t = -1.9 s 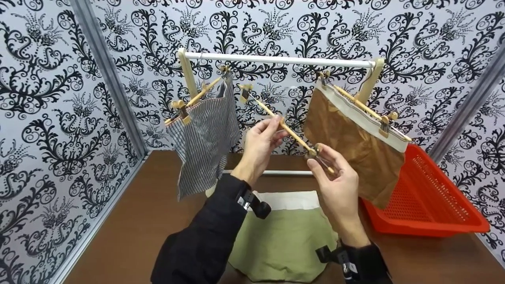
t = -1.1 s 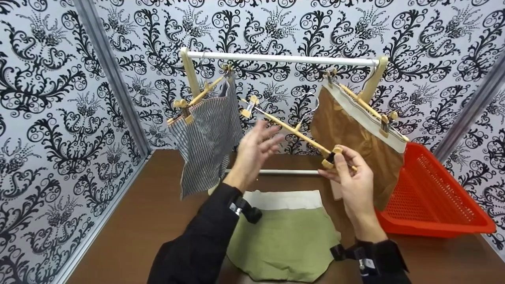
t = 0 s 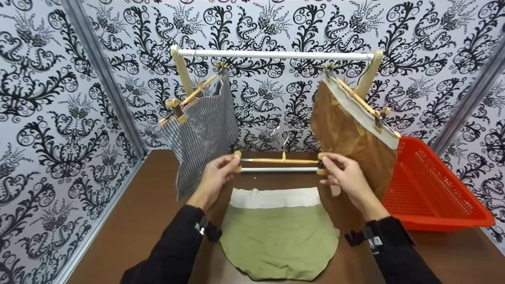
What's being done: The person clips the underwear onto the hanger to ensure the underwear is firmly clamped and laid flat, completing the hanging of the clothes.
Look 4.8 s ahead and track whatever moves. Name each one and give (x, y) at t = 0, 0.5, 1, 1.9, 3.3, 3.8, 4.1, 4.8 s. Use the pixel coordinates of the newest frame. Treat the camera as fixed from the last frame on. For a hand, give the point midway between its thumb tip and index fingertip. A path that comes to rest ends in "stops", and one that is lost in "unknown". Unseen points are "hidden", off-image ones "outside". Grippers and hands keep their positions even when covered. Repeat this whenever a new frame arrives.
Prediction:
wooden clip hanger: (282, 161) (275, 182) (275, 188) stops
left hand: (242, 161) (239, 184) (243, 191) (239, 190) (235, 198) stops
right hand: (324, 159) (307, 178) (306, 187) (307, 188) (247, 187) stops

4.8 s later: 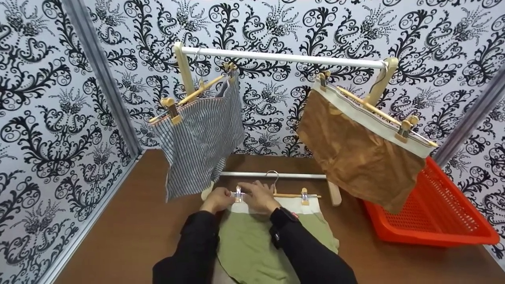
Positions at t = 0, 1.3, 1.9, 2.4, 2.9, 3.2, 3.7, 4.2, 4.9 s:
left hand: (232, 202) (241, 199) (238, 195) (237, 197) (239, 194) stops
right hand: (243, 193) (240, 187) (240, 186) (243, 181) (243, 182) (241, 183) (239, 183) stops

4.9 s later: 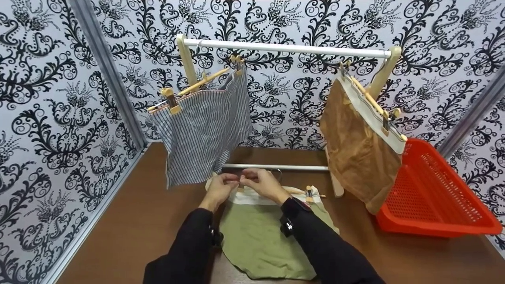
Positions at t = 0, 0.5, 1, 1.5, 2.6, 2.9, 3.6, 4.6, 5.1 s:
left hand: (239, 183) (240, 184) (253, 178) (292, 187) (306, 192) (306, 191) (309, 192) (309, 182) (309, 180)
right hand: (244, 179) (265, 177) (296, 178) (322, 197) (315, 206) (311, 206) (313, 206) (315, 188) (318, 184)

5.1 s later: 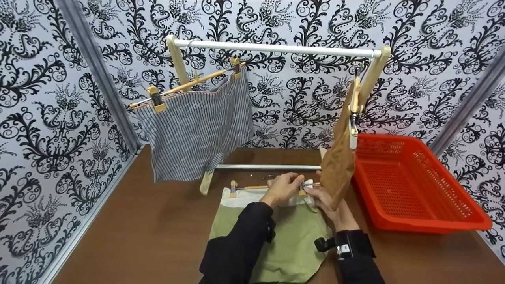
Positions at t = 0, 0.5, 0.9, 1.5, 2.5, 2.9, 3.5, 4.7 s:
left hand: (303, 179) (301, 182) (301, 184) (300, 180) (298, 173) (298, 173) (299, 174) (287, 174)
right hand: (312, 183) (311, 186) (309, 186) (308, 194) (308, 193) (309, 187) (312, 185) (309, 183)

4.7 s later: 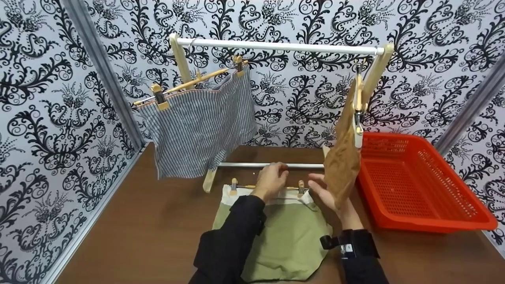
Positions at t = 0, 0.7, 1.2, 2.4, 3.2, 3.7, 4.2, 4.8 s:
wooden clip hanger: (267, 188) (269, 188) (270, 189) (270, 185) (285, 163) (288, 148) (293, 134) (288, 119)
green underwear with white waistband: (274, 233) (274, 233) (275, 233) (275, 229) (281, 219) (288, 205) (290, 190) (290, 177)
left hand: (289, 172) (268, 189) (267, 191) (266, 183) (277, 161) (285, 144) (280, 121) (281, 113)
right hand: (311, 181) (297, 190) (294, 196) (300, 185) (312, 181) (307, 168) (310, 161) (298, 144)

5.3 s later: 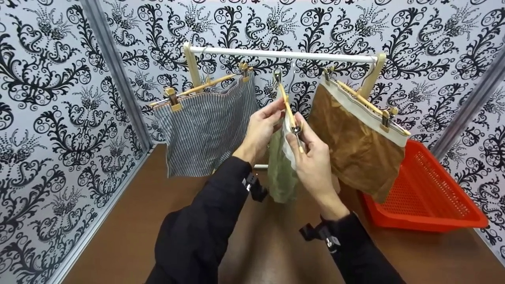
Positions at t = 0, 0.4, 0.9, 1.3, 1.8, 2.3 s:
wooden clip hanger: (287, 103) (288, 88) (287, 90) (284, 90) (283, 95) (282, 96)
green underwear with white waistband: (282, 158) (285, 143) (280, 143) (279, 143) (279, 147) (279, 149)
left hand: (284, 107) (285, 92) (283, 90) (282, 90) (280, 96) (276, 98)
right hand: (295, 126) (297, 113) (294, 102) (289, 100) (288, 105) (288, 107)

